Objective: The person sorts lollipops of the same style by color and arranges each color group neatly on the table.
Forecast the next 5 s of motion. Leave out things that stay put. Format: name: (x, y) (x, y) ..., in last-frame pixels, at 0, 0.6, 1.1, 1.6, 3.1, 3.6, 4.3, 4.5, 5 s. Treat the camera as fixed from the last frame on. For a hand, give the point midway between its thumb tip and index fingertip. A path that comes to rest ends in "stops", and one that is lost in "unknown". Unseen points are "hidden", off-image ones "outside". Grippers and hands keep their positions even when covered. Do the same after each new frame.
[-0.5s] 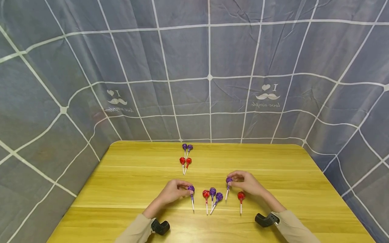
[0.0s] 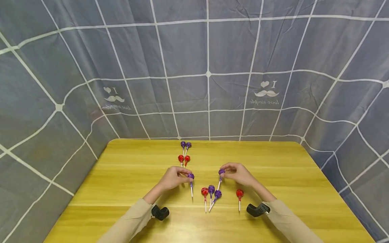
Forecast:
purple lollipop: (191, 178) (190, 160) (193, 147) (196, 144) (200, 147) stops
purple lollipop: (221, 174) (212, 160) (207, 151) (206, 145) (206, 145) stops
left hand: (190, 177) (189, 159) (192, 146) (195, 143) (198, 146) stops
right hand: (219, 173) (210, 159) (204, 150) (204, 144) (204, 145) (204, 146) stops

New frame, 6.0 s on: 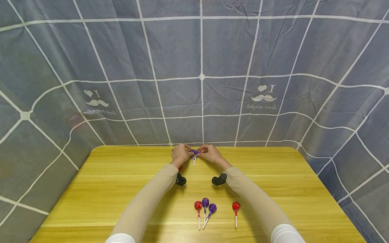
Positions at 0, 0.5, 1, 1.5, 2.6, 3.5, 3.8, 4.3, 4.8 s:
left hand: (190, 151) (189, 151) (186, 149) (186, 154) (184, 180) (190, 201) (194, 202) (197, 204) (197, 205)
right hand: (196, 153) (196, 152) (202, 151) (207, 153) (217, 174) (232, 197) (234, 202) (233, 205) (231, 206)

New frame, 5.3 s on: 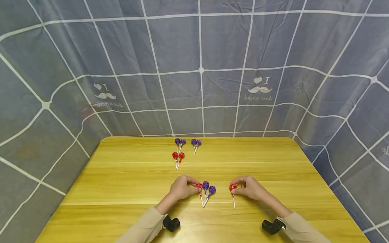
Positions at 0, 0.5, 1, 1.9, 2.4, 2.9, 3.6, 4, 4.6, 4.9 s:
red lollipop: (199, 188) (199, 188) (196, 184) (190, 173) (192, 162) (196, 157) stops
red lollipop: (233, 189) (233, 189) (233, 186) (222, 172) (214, 162) (206, 157) (202, 157) stops
left hand: (198, 189) (198, 188) (195, 184) (189, 172) (192, 161) (195, 156) stops
right hand: (229, 189) (230, 189) (229, 186) (220, 171) (210, 161) (203, 155) (199, 156) stops

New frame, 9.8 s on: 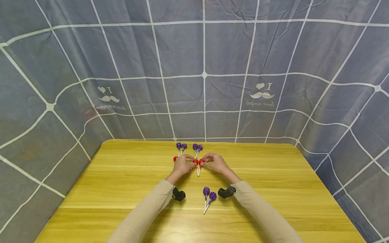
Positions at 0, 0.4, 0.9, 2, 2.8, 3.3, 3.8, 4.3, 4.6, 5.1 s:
left hand: (193, 161) (193, 162) (194, 170) (199, 190) (207, 191) (202, 191) stops
right hand: (200, 162) (203, 161) (209, 167) (216, 189) (211, 195) (210, 196) stops

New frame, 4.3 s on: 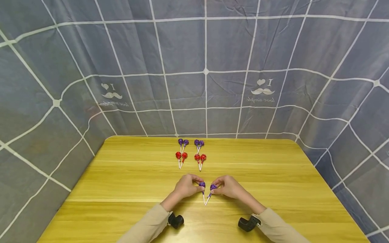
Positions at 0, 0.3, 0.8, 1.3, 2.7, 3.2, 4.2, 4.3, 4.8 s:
purple lollipop: (202, 186) (202, 186) (202, 186) (202, 186) (207, 155) (205, 143) (208, 138) (209, 139) (208, 142)
purple lollipop: (213, 189) (213, 189) (214, 190) (215, 189) (221, 160) (219, 150) (217, 138) stops
left hand: (202, 186) (202, 186) (202, 186) (202, 186) (206, 154) (205, 141) (207, 137) (208, 138) (208, 140)
right hand: (209, 190) (210, 191) (210, 191) (212, 190) (218, 160) (216, 149) (215, 137) stops

